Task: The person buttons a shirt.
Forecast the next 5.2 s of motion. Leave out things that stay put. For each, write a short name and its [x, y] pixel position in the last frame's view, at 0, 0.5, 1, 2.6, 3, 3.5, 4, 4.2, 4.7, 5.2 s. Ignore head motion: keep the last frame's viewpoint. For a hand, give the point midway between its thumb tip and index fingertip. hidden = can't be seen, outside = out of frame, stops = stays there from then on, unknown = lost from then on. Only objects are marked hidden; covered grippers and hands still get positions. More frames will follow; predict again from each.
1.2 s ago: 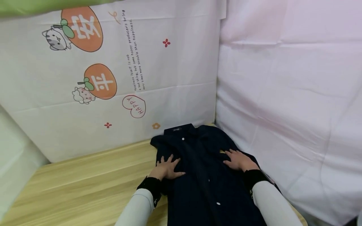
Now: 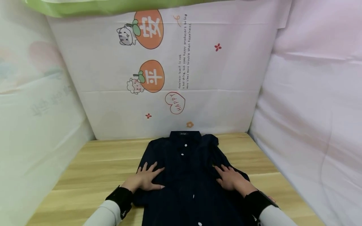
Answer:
navy button-up shirt: [189, 181] [174, 181] [171, 179] [168, 172] [170, 171] stops
left hand: [169, 177] [153, 180] [149, 169] [150, 160] [164, 153] [162, 149] [139, 167] [136, 167] [128, 173] [118, 173]
right hand: [219, 174] [206, 175] [201, 161] unknown

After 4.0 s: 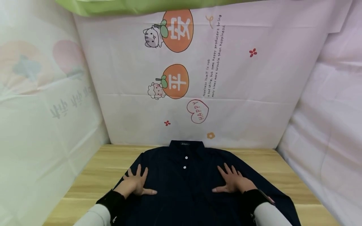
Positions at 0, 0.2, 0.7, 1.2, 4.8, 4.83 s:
left hand: [155, 180] [152, 179] [143, 185] [132, 185] [133, 169] [138, 170]
right hand: [219, 177] [221, 178] [230, 176] [236, 181] [245, 174] [243, 174]

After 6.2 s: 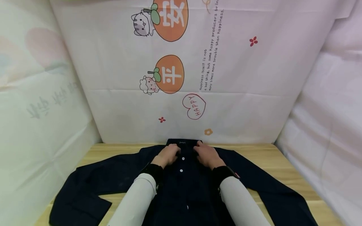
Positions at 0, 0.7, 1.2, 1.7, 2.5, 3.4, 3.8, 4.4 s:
left hand: [182, 156] [183, 160] [174, 167] [168, 185] [168, 197] [183, 162] [187, 157] [188, 158]
right hand: [198, 155] [201, 150] [198, 145] [207, 168] [212, 180] [198, 156] [195, 156] [197, 159]

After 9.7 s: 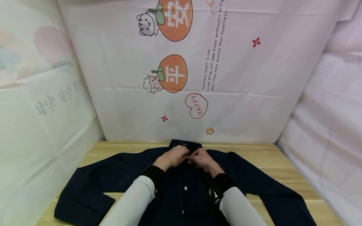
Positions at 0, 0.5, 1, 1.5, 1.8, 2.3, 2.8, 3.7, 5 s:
left hand: [192, 159] [190, 157] [190, 156] [188, 160] [189, 173] [191, 175] [189, 167] [191, 170] [193, 164]
right hand: [193, 159] [192, 158] [192, 157] [192, 164] [190, 170] [192, 171] [197, 168] stops

